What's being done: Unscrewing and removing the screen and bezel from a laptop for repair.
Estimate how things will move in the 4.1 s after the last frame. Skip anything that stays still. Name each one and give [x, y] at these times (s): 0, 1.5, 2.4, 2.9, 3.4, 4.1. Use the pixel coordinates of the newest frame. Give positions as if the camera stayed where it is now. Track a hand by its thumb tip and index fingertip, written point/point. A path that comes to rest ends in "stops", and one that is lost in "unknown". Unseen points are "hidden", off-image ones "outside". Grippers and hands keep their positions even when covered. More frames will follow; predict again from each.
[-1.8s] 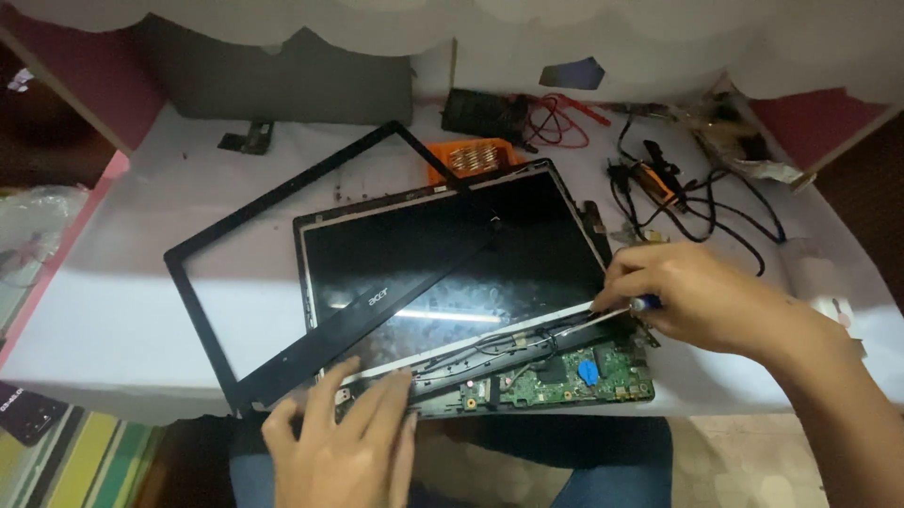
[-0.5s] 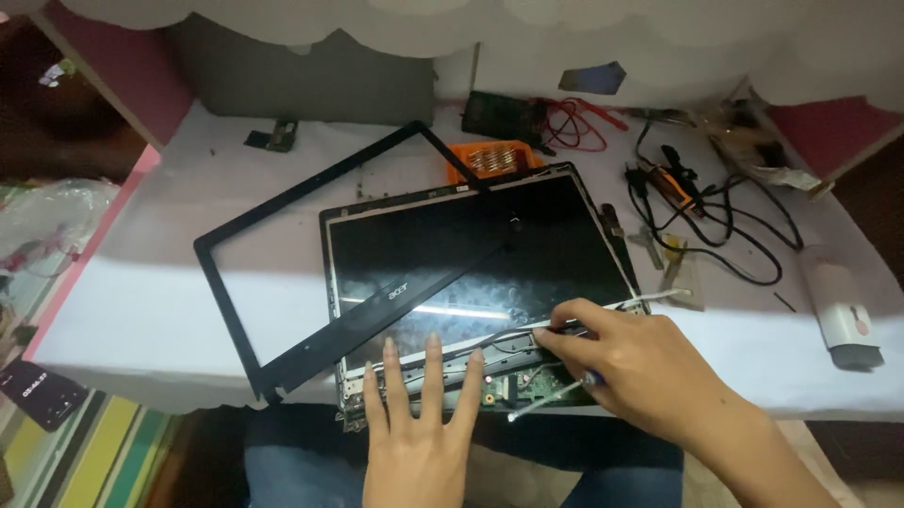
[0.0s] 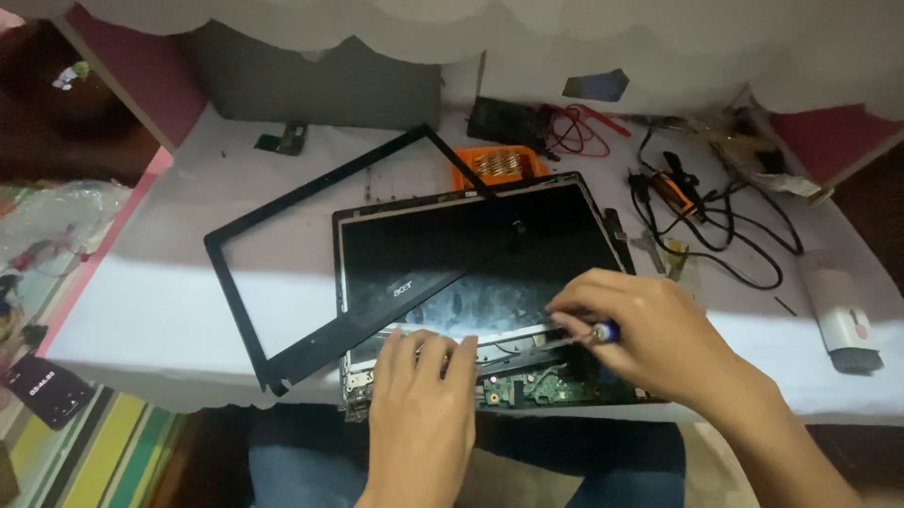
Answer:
black Acer screen bezel: [370, 254] [186, 275] [180, 268] stops
blue-handled screwdriver: [593, 334] [614, 358] [613, 351] [611, 284] [514, 225] [347, 124]
laptop LCD panel: [477, 271] [480, 276] [478, 276] [473, 276] [465, 269] [417, 258]
laptop lid back cover: [480, 284] [483, 289] [480, 288] [477, 288] [473, 283] [433, 274]
left hand: [466, 386]/[470, 347] [247, 331]/[225, 295] [368, 439]/[377, 410] [348, 360]/[352, 340] [337, 256]/[324, 230] [347, 182]/[360, 175]
right hand: [569, 322]/[557, 312] [594, 341]/[580, 303] [597, 331]/[593, 294] [623, 314]/[596, 285] [508, 245]/[520, 218] [326, 122]/[351, 105]

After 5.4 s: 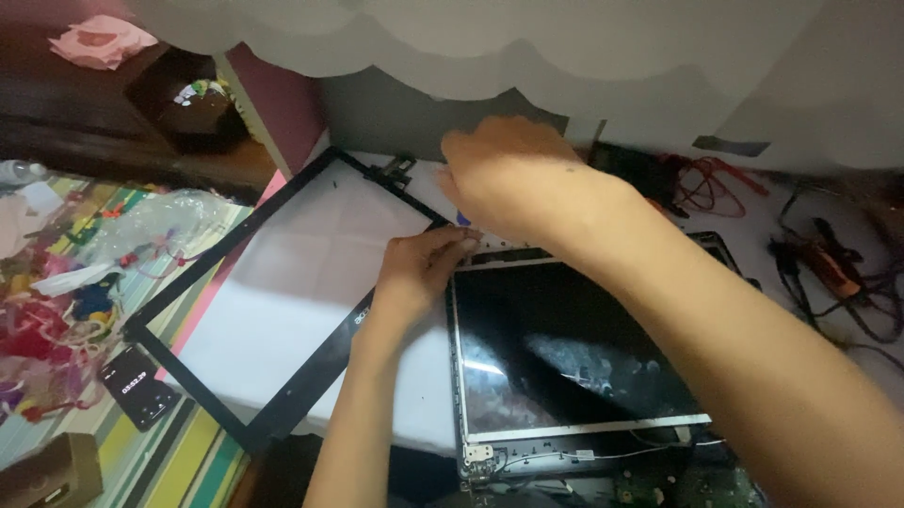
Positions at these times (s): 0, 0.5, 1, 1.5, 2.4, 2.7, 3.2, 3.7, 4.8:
blue-handled screwdriver: [463, 214] hidden hidden hidden [451, 182] [426, 183] [394, 177] [381, 178] [741, 174]
laptop LCD panel: [593, 346] [593, 346] [593, 346] [593, 346] [593, 346] [593, 346] [593, 346] [593, 346] [599, 329]
left hand: [471, 241]/[479, 233] [480, 243]/[466, 240] [487, 245]/[468, 238] [482, 241]/[465, 233] [477, 247]/[467, 243] [467, 232]/[462, 232] [461, 221]/[452, 227] [447, 211]/[445, 211] [651, 341]/[622, 271]
right hand: [447, 174]/[473, 187] [460, 196]/[468, 192] [465, 199]/[465, 186] [461, 210]/[457, 186] [439, 205]/[438, 139] [494, 208]/[492, 192] [466, 252]/[459, 243] [526, 208]/[526, 202] [734, 166]/[757, 169]

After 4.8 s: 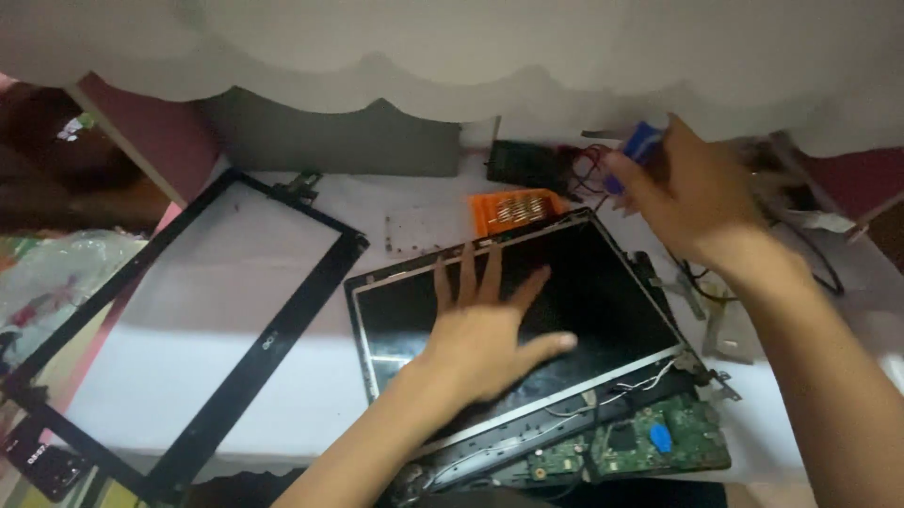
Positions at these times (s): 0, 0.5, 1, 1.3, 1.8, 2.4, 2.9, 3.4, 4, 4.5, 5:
blue-handled screwdriver: [621, 172] [648, 179] [666, 180] [665, 185] [664, 181] [661, 197] [669, 194] [664, 194] [666, 190] [655, 181] [674, 171]
left hand: [563, 337]/[537, 271] [557, 377]/[554, 312] [610, 251]/[615, 223] [625, 237]/[633, 232] [631, 237]/[636, 232] [628, 244]/[625, 239] [631, 242]/[638, 227] [640, 240]/[635, 226] [653, 237]/[648, 221] [648, 240]/[636, 223] [652, 238]/[649, 206]
right hand: [612, 165]/[636, 166] [644, 173]/[663, 174] [657, 170]/[688, 170] [656, 173]/[684, 175] [654, 177]/[680, 152] [687, 171]/[676, 174] [715, 176]/[674, 179] [696, 180]/[668, 173] [674, 190]/[668, 176] [648, 205]/[665, 157] [676, 191]/[691, 171]

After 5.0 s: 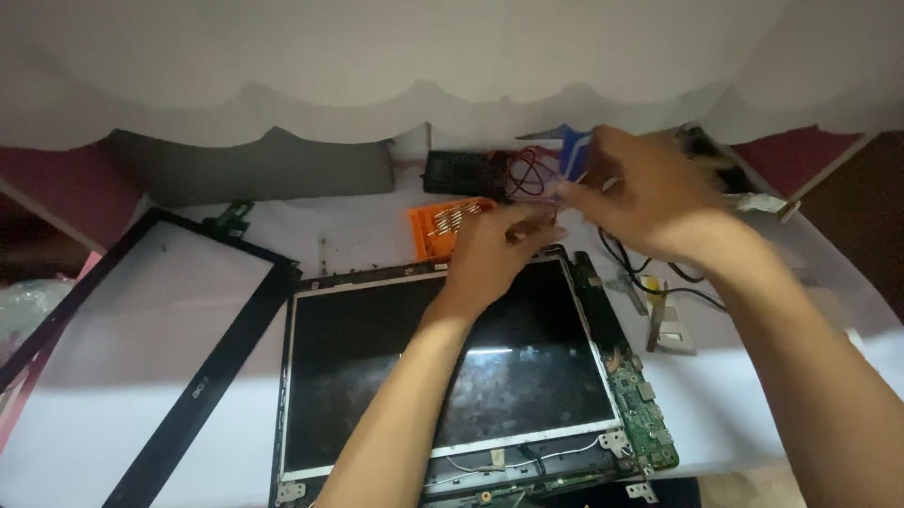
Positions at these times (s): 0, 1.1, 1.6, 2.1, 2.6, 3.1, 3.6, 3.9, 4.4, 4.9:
blue-handled screwdriver: [569, 172] [603, 243] [615, 413] [561, 451] [582, 472] [602, 468] [634, 416] [674, 359] [699, 372] [706, 371]
left hand: [558, 239]/[555, 208] [362, 225]/[354, 214] [311, 380]/[275, 367] [295, 372]/[287, 368] [269, 393]/[284, 377] [281, 428]/[298, 388] [276, 429]/[294, 383] [280, 417]/[296, 380] [283, 419]/[300, 383] [288, 420]/[297, 391]
right hand: [572, 191]/[586, 171] [605, 218]/[589, 217] [575, 458]/[569, 405] [568, 456]/[539, 386] [586, 444]/[578, 436] [601, 452]/[606, 440] [601, 426]/[598, 381] [638, 367]/[607, 365] [654, 378]/[615, 377] [669, 368]/[617, 372]

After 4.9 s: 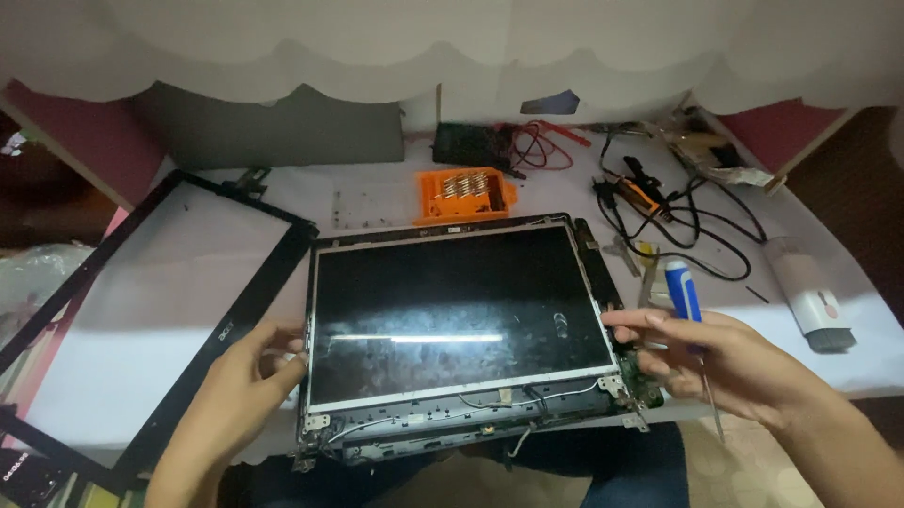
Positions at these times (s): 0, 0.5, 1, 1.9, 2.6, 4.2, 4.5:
blue-handled screwdriver: [691, 317] [670, 299] [648, 287] [697, 273] [703, 286] hidden hidden
laptop LCD panel: [455, 312] [473, 307] [479, 306] [496, 287] [500, 288] hidden [594, 159]
laptop display cable: [516, 399] [516, 399] [515, 399] [523, 401] [533, 401] hidden [582, 278]
left hand: [301, 364]/[308, 341] [306, 369]/[317, 339] [309, 372]/[318, 342] [313, 377]/[320, 343] [315, 376]/[321, 344] [368, 378]/[366, 338] [563, 368]/[529, 255]
right hand: [656, 315]/[608, 323] [650, 304]/[638, 319] [631, 302]/[614, 318] [669, 291]/[659, 319] [676, 302]/[673, 333] unknown

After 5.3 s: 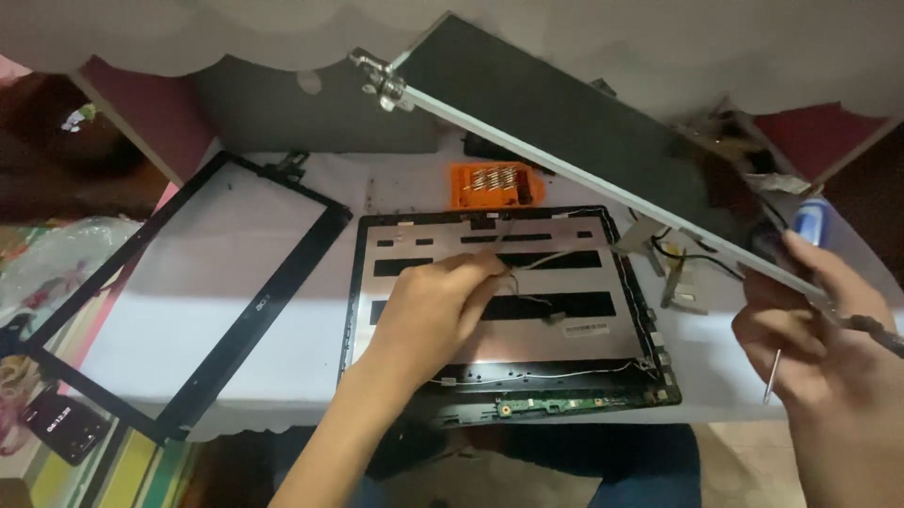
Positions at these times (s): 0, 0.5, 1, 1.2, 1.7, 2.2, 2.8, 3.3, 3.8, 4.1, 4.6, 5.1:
blue-handled screwdriver: [801, 254] [756, 375] [712, 245] [677, 268] [698, 276] [702, 272] [702, 269] [707, 262] [717, 236] [707, 234] [703, 255] [671, 277]
laptop LCD panel: [607, 148] [625, 140] [488, 216] [495, 258] [526, 255] [530, 247] [529, 238] [536, 225] [533, 188] [520, 187] [528, 245] [510, 279]
laptop display cable: [530, 268] [536, 264] hidden hidden hidden [473, 306] [472, 303] [482, 308] [486, 288] [482, 283] [491, 360] hidden
left hand: [490, 289]/[502, 274] [505, 283]/[521, 260] [506, 308]/[502, 298] [450, 361]/[438, 366] [377, 454]/[369, 440] [424, 451]/[430, 447] [418, 458]/[425, 453] [480, 375]/[435, 372] [490, 348]/[460, 333] [482, 343]/[454, 329] [433, 415]/[430, 362] [352, 395]/[329, 356]
right hand: [799, 244]/[802, 248] [771, 330]/[694, 237] [697, 262]/[687, 280] [663, 281]/[648, 288] [690, 285]/[680, 296] [700, 281]/[697, 293] [698, 277]/[696, 286] [703, 270]/[698, 281] [711, 244]/[702, 248] [703, 242]/[696, 252] [693, 266]/[678, 276] [663, 294]/[658, 310]

